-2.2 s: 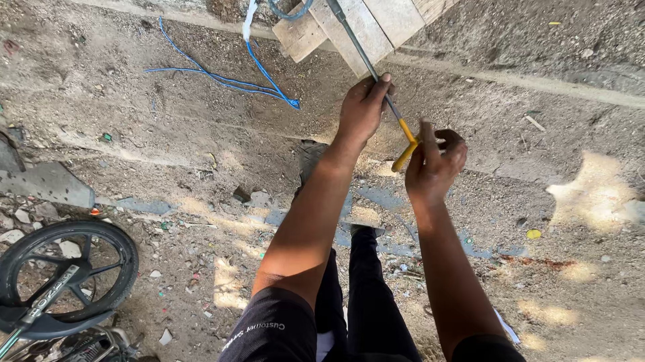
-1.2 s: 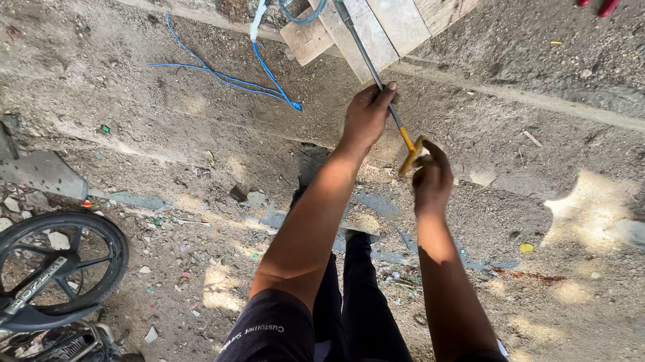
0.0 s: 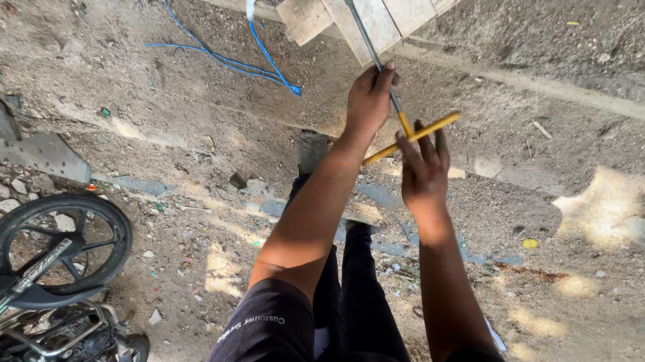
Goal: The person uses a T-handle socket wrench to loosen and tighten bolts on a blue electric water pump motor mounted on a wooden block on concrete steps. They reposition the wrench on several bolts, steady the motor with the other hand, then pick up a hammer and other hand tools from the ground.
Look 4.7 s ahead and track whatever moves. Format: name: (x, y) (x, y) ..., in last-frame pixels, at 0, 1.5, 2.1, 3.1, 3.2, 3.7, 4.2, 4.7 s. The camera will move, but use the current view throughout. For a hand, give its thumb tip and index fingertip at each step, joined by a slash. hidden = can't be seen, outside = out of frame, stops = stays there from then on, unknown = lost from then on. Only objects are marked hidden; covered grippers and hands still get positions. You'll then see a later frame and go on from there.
right hand: (412, 149)/(414, 129) (436, 144)/(425, 134) (431, 137)/(399, 130) (423, 131)/(410, 120) (421, 132)/(417, 118) (432, 134)/(420, 123) (426, 139)/(431, 123) (426, 148)/(431, 133)

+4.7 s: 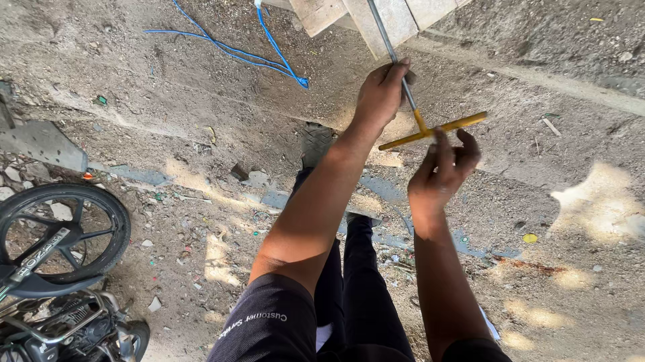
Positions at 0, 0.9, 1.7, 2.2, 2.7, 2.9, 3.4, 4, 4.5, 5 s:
T-handle socket wrench with yellow handle: (406, 88) (453, 174) (509, 231) (499, 243) (447, 63) (436, 66) (436, 68) (436, 69) (436, 70) (447, 66)
left hand: (408, 60)/(416, 82) outside (526, 97)/(521, 101) (551, 163)/(518, 143) (442, 9)/outside (424, 13)/outside (419, 18)/outside (415, 23)/(420, 4) (438, 32)/(433, 40) (455, 45)/(440, 67)
right hand: (438, 146)/(444, 131) (460, 201)/(461, 200) (485, 263)/(475, 260) (473, 275)/(462, 272) (449, 105)/(441, 117) (439, 107)/(433, 119) (439, 109)/(433, 117) (441, 111)/(436, 120) (436, 109)/(444, 118) (458, 100)/(439, 96)

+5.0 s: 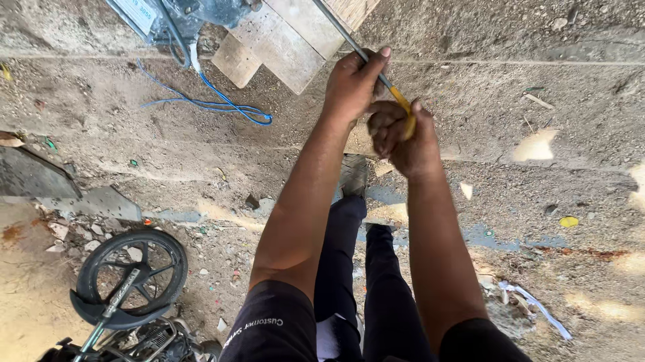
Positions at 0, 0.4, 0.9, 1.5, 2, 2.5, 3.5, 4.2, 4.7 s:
left hand: (385, 54)/(381, 77) (381, 46)/(383, 67) (374, 47)/(378, 67) (373, 47)/(378, 68) (389, 55)/(391, 78) (381, 58)/(381, 79) (394, 50)/(392, 68) (382, 52)/(388, 64) (373, 52)/(381, 61)
right hand: (393, 109)/(379, 107) (436, 103)/(407, 101) (399, 116)/(399, 98) (432, 94)/(392, 137) (418, 133)/(433, 100) (421, 120)/(419, 104) (423, 109)/(423, 88) (437, 122)/(436, 106) (452, 123)/(417, 109)

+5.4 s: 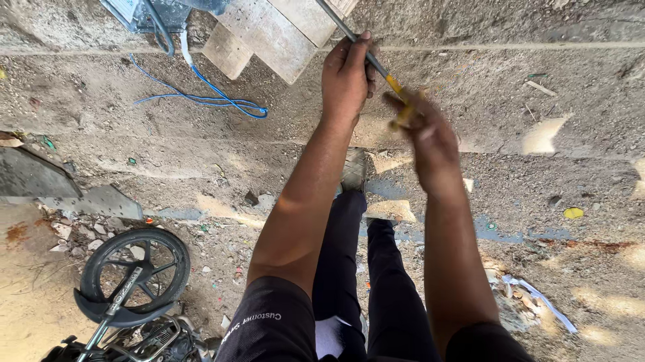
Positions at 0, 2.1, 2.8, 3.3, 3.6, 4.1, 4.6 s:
T-handle socket wrench with yellow handle: (377, 66) (474, 185) (476, 177) (479, 182) (483, 143) outside outside
right hand: (439, 126)/(413, 103) (514, 227)/(516, 219) (517, 218)/(519, 209) (517, 222)/(519, 215) (532, 184)/(535, 178) outside (509, 59)/(506, 44)

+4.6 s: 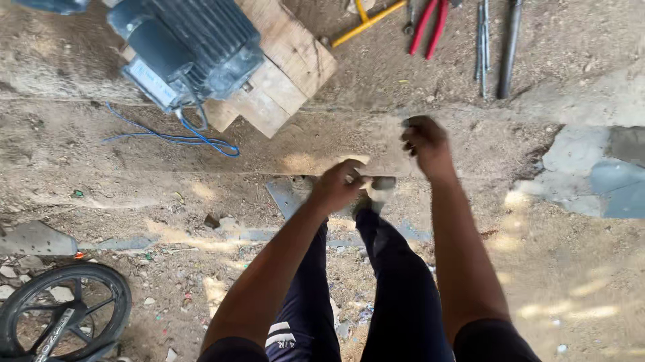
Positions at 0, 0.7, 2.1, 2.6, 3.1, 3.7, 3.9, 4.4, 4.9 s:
long steel bolt: (365, 54) (489, 28) (487, 15) stops
steel ball-peen hammer: (510, 48) (510, 48) (520, 29) (483, 22) (395, 23) (405, 48) (406, 67) (406, 77) (409, 117)
short steel chisel: hidden (370, 200) (346, 159) (245, 54) outside outside outside outside outside
left hand: (363, 175)/(359, 164) (371, 209)/(363, 199) (348, 164)/(349, 165) (248, 55)/(254, 54) outside outside outside outside outside/(226, 2)
right hand: (409, 126)/(406, 116) outside (499, 44)/(517, 34) (480, 40)/(482, 41) (391, 42)/(390, 35) (401, 66)/(403, 60) (406, 84)/(407, 78) (405, 92)/(408, 85) (408, 131)/(409, 127)

